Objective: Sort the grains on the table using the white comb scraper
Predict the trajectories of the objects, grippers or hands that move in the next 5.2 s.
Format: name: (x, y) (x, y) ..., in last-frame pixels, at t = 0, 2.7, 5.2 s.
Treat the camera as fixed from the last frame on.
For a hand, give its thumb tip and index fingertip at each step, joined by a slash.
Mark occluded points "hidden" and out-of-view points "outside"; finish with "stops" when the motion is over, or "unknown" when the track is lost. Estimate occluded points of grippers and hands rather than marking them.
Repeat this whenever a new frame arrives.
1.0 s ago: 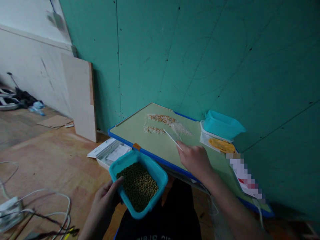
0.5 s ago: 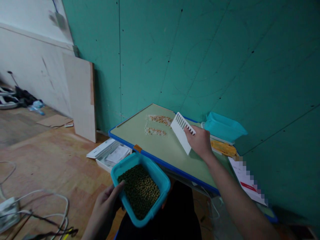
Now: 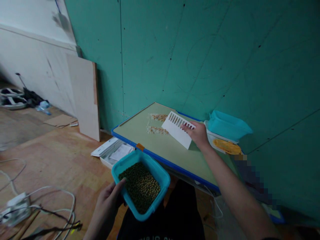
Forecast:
teal plastic tub of beans: (141, 184) (148, 182) hidden
white comb scraper: (178, 129) (174, 123) (167, 129)
loose mixed grains: (158, 122) (156, 125) (161, 135)
left hand: (126, 179)/(125, 192) (135, 177)/(132, 186) unknown
right hand: (181, 126)/(183, 128) (178, 118)/(178, 122) (173, 125)/(171, 125)

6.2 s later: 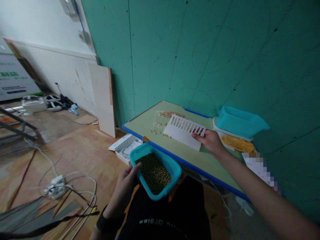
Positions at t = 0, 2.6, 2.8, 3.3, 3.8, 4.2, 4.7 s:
white comb scraper: (185, 132) (177, 120) (175, 120) (173, 123) (172, 124) (169, 126) (170, 129)
loose mixed grains: (166, 120) (163, 123) (163, 124) (162, 124) (164, 128) (167, 121) (169, 117)
right hand: (188, 134)/(190, 134) (179, 120)/(182, 121) (178, 121)/(181, 122) (178, 124)/(180, 124) (176, 124)/(178, 124) (174, 127)/(176, 128) (174, 131)/(176, 130)

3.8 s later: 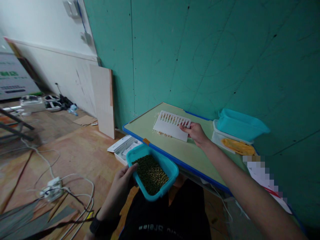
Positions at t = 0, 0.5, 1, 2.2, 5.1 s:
white comb scraper: (173, 126) (170, 128) (171, 131) (184, 138) (158, 142)
loose mixed grains: (165, 131) (168, 123) (170, 120) (172, 120) (174, 120)
right hand: (177, 127)/(179, 127) (175, 130)/(177, 130) (176, 133)/(177, 132) (192, 139)/(190, 139) (170, 153)/(160, 145)

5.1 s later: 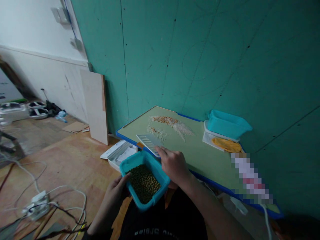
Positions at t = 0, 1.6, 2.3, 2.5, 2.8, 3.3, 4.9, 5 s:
white comb scraper: (151, 145) (170, 132) (166, 123) (160, 120) (158, 122) (157, 123) (152, 124) (151, 125)
loose mixed grains: (166, 123) (166, 123) (166, 123) (166, 123) (155, 130) (154, 132) (152, 135) (152, 136)
right hand: (163, 155)/(154, 148) (175, 141)/(171, 138) (170, 126)/(171, 128) (164, 122)/(165, 123) (163, 123)/(164, 124) (161, 123)/(162, 123) (155, 124)/(158, 124) (155, 125)/(158, 125)

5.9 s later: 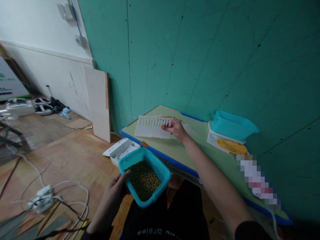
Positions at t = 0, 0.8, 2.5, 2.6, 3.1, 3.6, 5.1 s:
teal plastic tub of beans: (145, 177) (145, 177) hidden (154, 175) (144, 169) hidden (137, 165)
white comb scraper: (154, 127) (153, 129) (176, 152) (176, 147) (162, 144) (162, 130) (153, 137)
right hand: (158, 128)/(162, 127) (158, 130)/(161, 129) (183, 158)/(182, 160) (183, 154)/(181, 155) (169, 150)/(168, 152) (166, 132)/(167, 136) (159, 139)/(159, 140)

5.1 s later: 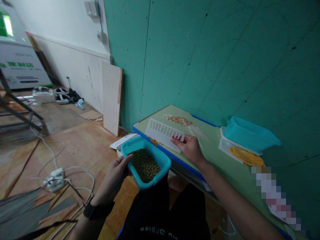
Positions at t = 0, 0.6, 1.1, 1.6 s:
teal plastic tub of beans: (146, 162) (149, 164) (149, 170) (145, 175)
white comb scraper: (165, 135) (164, 136) (145, 133) (153, 123)
left hand: (135, 155)/(131, 164) (138, 157)/(134, 166) (139, 159)/(135, 168) (140, 165)/(135, 173)
right hand: (171, 139)/(170, 139) (169, 144)/(166, 145) (156, 143)/(150, 141) (148, 128)/(145, 131)

